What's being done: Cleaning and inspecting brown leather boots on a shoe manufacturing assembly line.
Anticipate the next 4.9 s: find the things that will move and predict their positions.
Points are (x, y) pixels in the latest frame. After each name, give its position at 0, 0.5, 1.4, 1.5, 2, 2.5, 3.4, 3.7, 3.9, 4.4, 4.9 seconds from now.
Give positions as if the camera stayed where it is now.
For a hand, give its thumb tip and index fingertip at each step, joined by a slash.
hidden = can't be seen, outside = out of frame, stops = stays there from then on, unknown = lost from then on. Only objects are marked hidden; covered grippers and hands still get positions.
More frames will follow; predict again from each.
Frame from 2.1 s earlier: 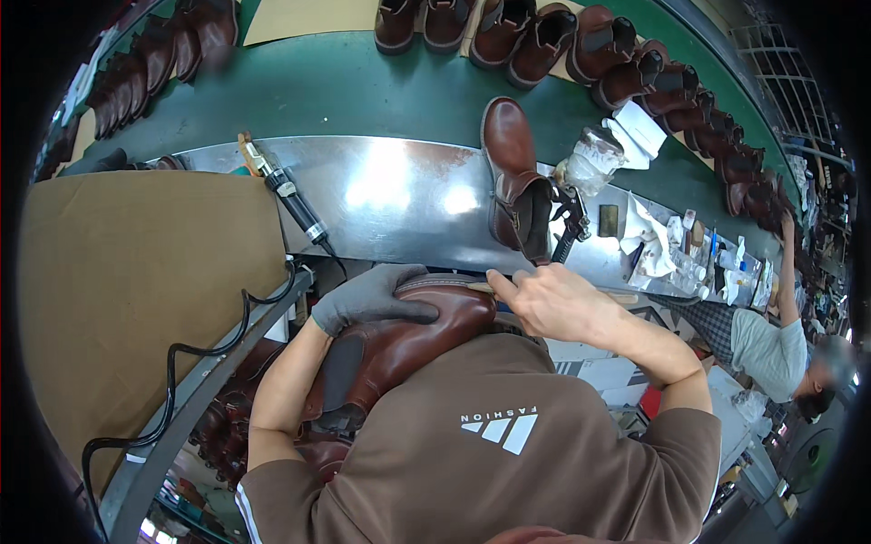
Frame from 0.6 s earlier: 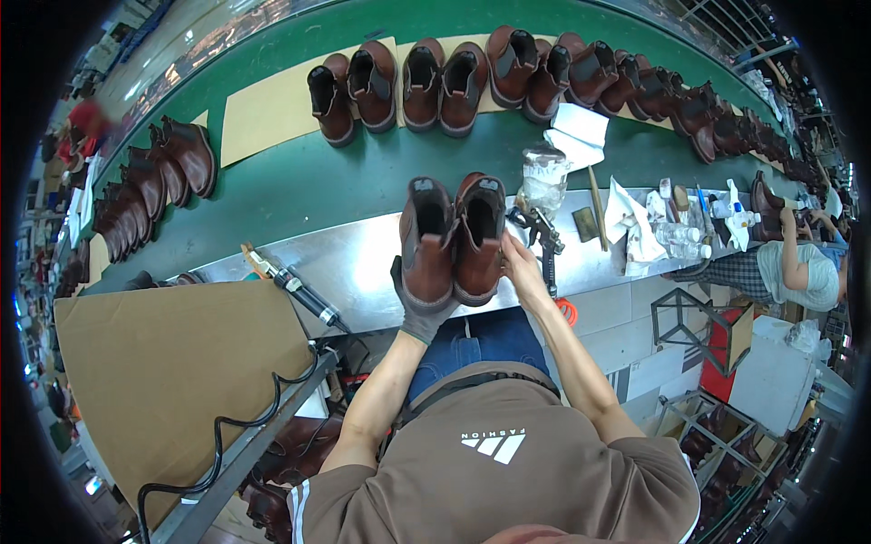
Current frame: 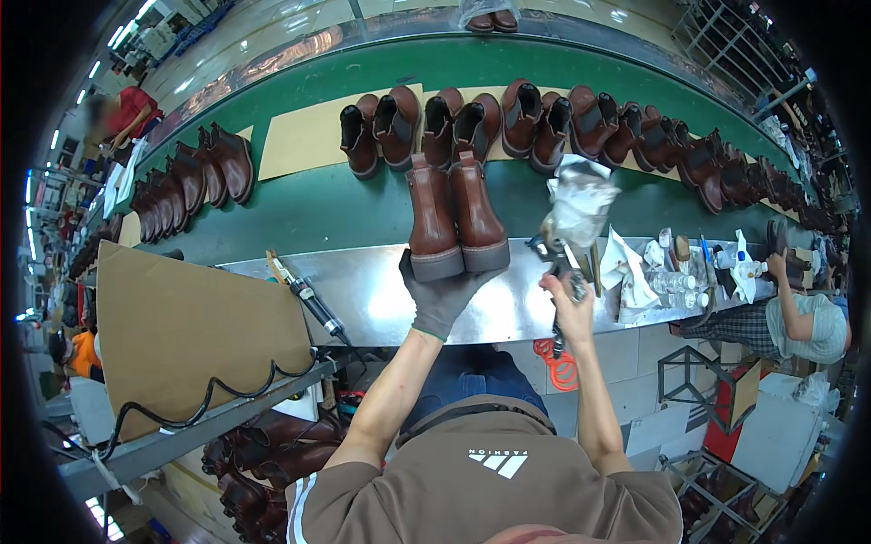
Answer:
brown leather boot: (433, 222) (452, 232) (416, 268) (414, 264) (449, 250) (419, 223) (424, 230) (431, 250) (431, 250) (437, 258) (436, 257)
brown leather boot: (478, 215) (496, 227) (460, 283) (465, 268) (389, 257) (374, 244) (387, 250) (386, 291) (387, 300) stops
spray gun with cup: (569, 234) (603, 237) (543, 244) (543, 244) (543, 244) (548, 250) (513, 213) (521, 244) (523, 255) stops
wooden stick tool: (595, 265) (595, 265) (595, 265) (595, 265) (595, 265) (595, 265) (595, 265) (595, 265) (595, 265) (586, 251) (570, 242)
small dark abrasive pad: (580, 268) (580, 268) (580, 268) (580, 268) (580, 268) (580, 268) (580, 268) (580, 268) (580, 268) (591, 261) (544, 273)
left hand: (414, 241)/(462, 214) (425, 247)/(472, 221) (416, 302)/(415, 273) (408, 296)/(415, 271) (381, 246)/(402, 240) (359, 257)/(371, 243) (388, 251)/(385, 236) (348, 285)/(343, 275) (388, 240)/(384, 214) (417, 202)/(417, 212) (432, 219)/(426, 215)
right hand: (546, 281)/(548, 280) (578, 322)/(596, 277) (512, 294)/(512, 269) (473, 315)/(450, 295) (414, 166)/(431, 166) (539, 294)/(545, 298) (504, 283)/(508, 279) (506, 297)/(515, 295) (562, 277)/(569, 269) (582, 269)/(598, 257) (551, 283)/(553, 264)

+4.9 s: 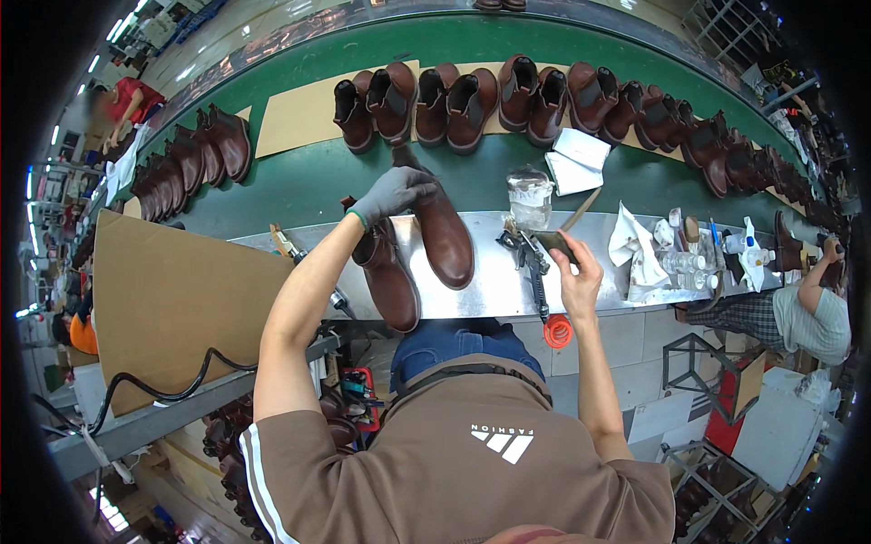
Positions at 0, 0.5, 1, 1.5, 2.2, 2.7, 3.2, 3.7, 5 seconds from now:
brown leather boot: (440, 228) (467, 313) (479, 329) (469, 307) (458, 243) (469, 311) (473, 298) (478, 303) (452, 228)
spray gun with cup: (527, 228) (527, 228) (527, 228) (527, 228) (527, 228) (527, 228) (527, 228) (527, 228) (565, 220)
wooden stick tool: (581, 209) (581, 209) (581, 209) (581, 209) (611, 250) stops
small dark abrasive pad: (551, 243) (502, 258) (459, 282) (563, 227) (603, 263) (455, 275) (515, 250) (475, 251) (578, 247)
left hand: (435, 189)/(429, 186) (474, 249)/(467, 253) (486, 249)/(473, 257) (471, 241)/(470, 244) (459, 228)/(457, 211) (481, 237)/(467, 244) (489, 234)/(473, 247) (492, 235)/(482, 247) (440, 166)/(444, 178)
right hand: (559, 255)/(561, 235) (510, 268)/(494, 258) (494, 284)/(475, 275) (566, 242)/(567, 233) (603, 267)/(609, 259) (489, 285)/(470, 274) (507, 263)/(510, 250) (500, 260)/(498, 246) (536, 271)/(536, 269)

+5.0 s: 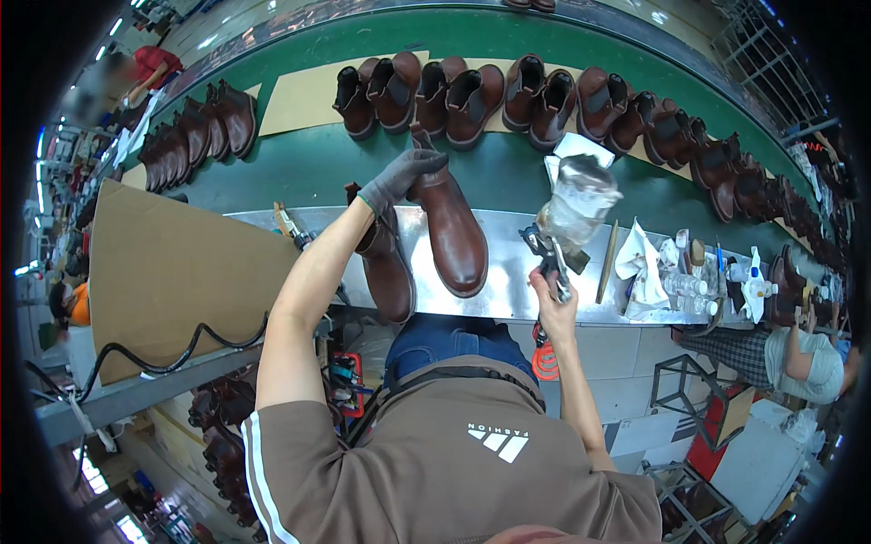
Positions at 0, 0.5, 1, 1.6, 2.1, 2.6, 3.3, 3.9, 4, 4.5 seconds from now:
brown leather boot: (450, 224) (439, 244) (431, 246) (289, 109) (290, 100) stops
brown leather boot: (385, 261) (385, 261) (384, 265) (257, 132) (264, 111) stops
brown leather boot: (355, 99) (355, 99) (355, 99) (355, 99) (360, 73) (372, 187) (428, 240) (418, 252) (419, 254) (393, 253)
brown leather boot: (393, 91) (393, 91) (393, 91) (393, 91) (395, 80) (415, 190) (468, 217) (471, 249) (473, 252) (494, 259)
spray gun with cup: (566, 228) (565, 235) (550, 231) (560, 256) (584, 268) (571, 238) stops
left hand: (444, 161)/(447, 173) (442, 200)/(441, 203) (402, 219)/(388, 218) (255, 92)/(250, 92) (376, 94)/(364, 96) (390, 238)/(383, 243) (339, 231)/(388, 232) (426, 230)/(397, 219) (440, 226)/(400, 202) (403, 210)/(410, 200)
right hand: (531, 277)/(532, 276) (534, 294)/(540, 281) (537, 270)/(545, 281) (549, 293)/(552, 295) (564, 295)/(569, 296) (483, 243)/(485, 217) (486, 227)/(468, 240) (497, 230)/(496, 244) (473, 230)/(497, 232) (492, 215)/(489, 218)

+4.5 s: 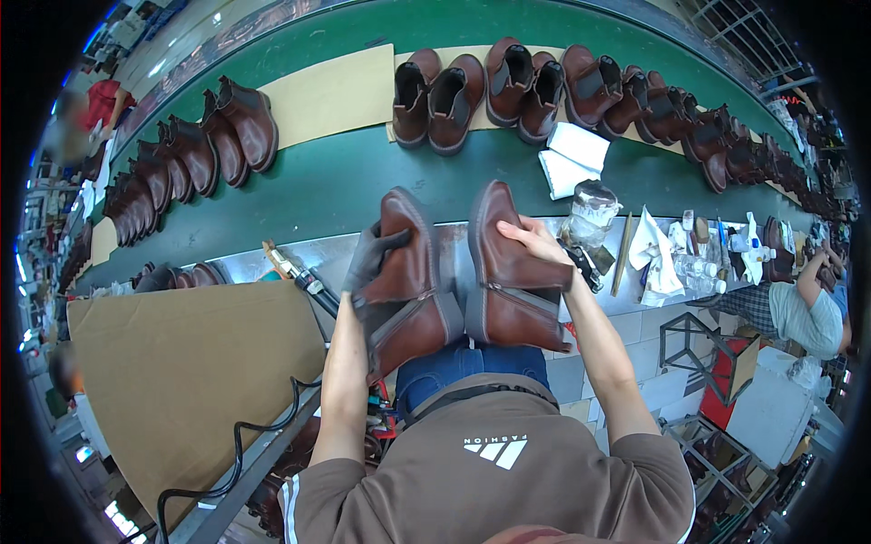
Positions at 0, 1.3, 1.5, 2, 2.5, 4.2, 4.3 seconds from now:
brown leather boot: (404, 286) (446, 263) (447, 265) (461, 269) (452, 266) stops
brown leather boot: (510, 272) (494, 250) (495, 251) (506, 254) stops
spray gun with cup: (588, 231) (586, 240) (592, 236) (568, 208) (572, 213) (621, 237) (611, 238)
left hand: (406, 236)/(409, 219) (435, 212)/(443, 202) (434, 212)/(440, 198) (459, 217)/(466, 198) (457, 214)/(463, 200) (466, 215)/(473, 199) (467, 215)/(473, 200)
right hand: (503, 227)/(497, 228) (569, 289)/(574, 286) (561, 291)/(563, 283) (550, 300)/(556, 272) (552, 296)/(559, 296) (585, 296)/(588, 305) (577, 297)/(580, 305)

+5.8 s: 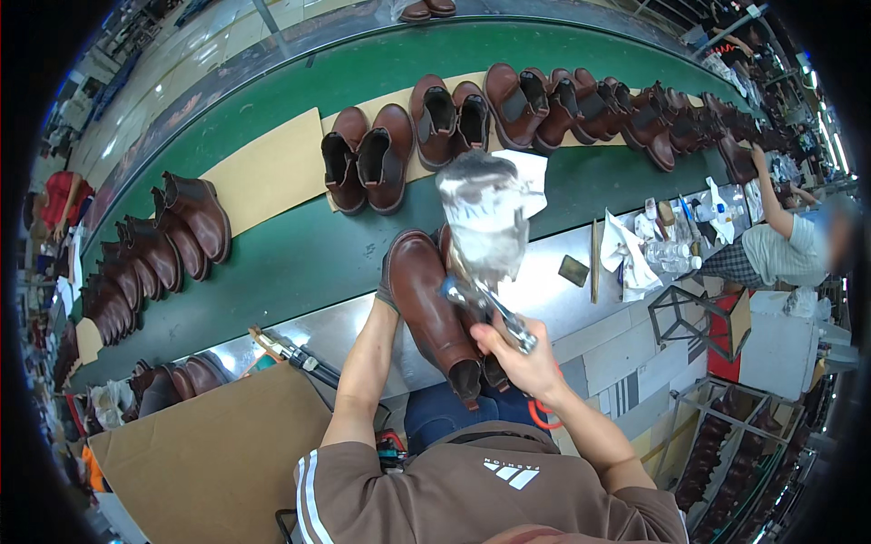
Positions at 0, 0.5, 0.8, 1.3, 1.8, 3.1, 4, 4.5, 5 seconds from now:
brown leather boot: (430, 310) (431, 318) (439, 315) (428, 301) (441, 316) (437, 275) (436, 313) (225, 285) (208, 285)
brown leather boot: (470, 310) (473, 295) (480, 295) (477, 283) (481, 290) (482, 261) (490, 304) stops
spray gun with cup: (483, 256) (542, 251) (568, 264) (551, 267) (544, 263) (552, 280) (549, 270) stops
wooden stick tool: (593, 261) (593, 261) (593, 261) (593, 261) (593, 261) (593, 261) (603, 245) (619, 264) (646, 258)
left hand: (427, 266)/(431, 253) (414, 273)/(424, 262) (401, 255)/(429, 252) (370, 295)/(366, 286) (473, 337)/(452, 305) (423, 313)/(454, 271) (423, 348)/(416, 342) (216, 334)/(219, 318) (203, 352)/(200, 330)
right hand: (490, 329)/(499, 341) (524, 318)/(529, 332) (548, 305)/(551, 319) (543, 315)/(558, 295) (529, 319)/(524, 312) (557, 358)/(557, 329) (595, 261)/(604, 253) (611, 268)/(619, 257) (643, 269)/(647, 260)

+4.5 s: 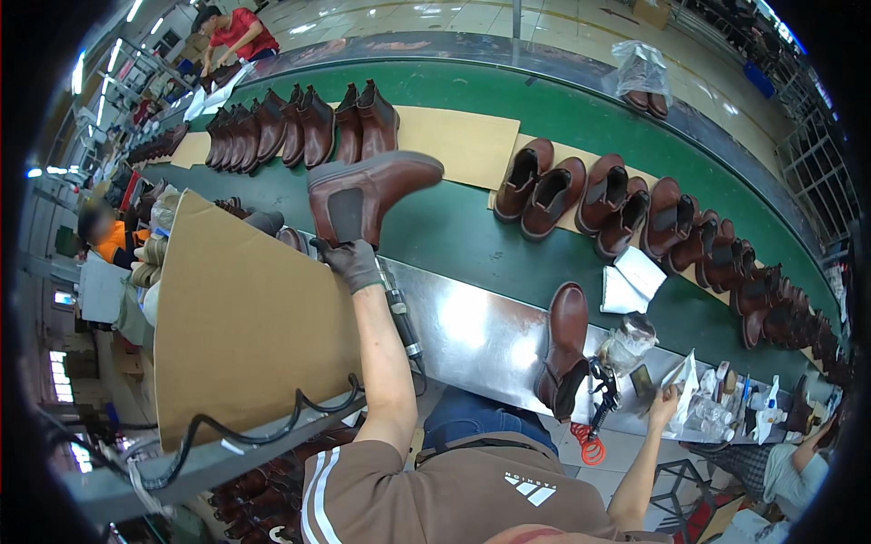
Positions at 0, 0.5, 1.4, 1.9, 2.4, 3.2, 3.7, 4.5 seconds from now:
brown leather boot: (361, 197) (347, 187) (461, 230) (506, 260) (520, 263) (526, 267) (516, 297) (529, 340)
wooden stick tool: (668, 394) (693, 400) (518, 263) (528, 266) (544, 267) (549, 273) (675, 384) hidden
left hand: (326, 228)/(335, 219) (302, 233)/(311, 215) (395, 234)/(444, 220) (447, 261)/(488, 253) (466, 263)/(506, 254) (469, 269)/(508, 259) (530, 375)/(533, 347) (499, 344)/(519, 340)
right hand: (660, 394)/(672, 389) (685, 408)/(692, 403) (528, 280)/(518, 271) (533, 278)/(536, 289) (551, 276)/(547, 291) (557, 287)/(555, 296) (667, 387)/(675, 379) (583, 365)/(570, 362)

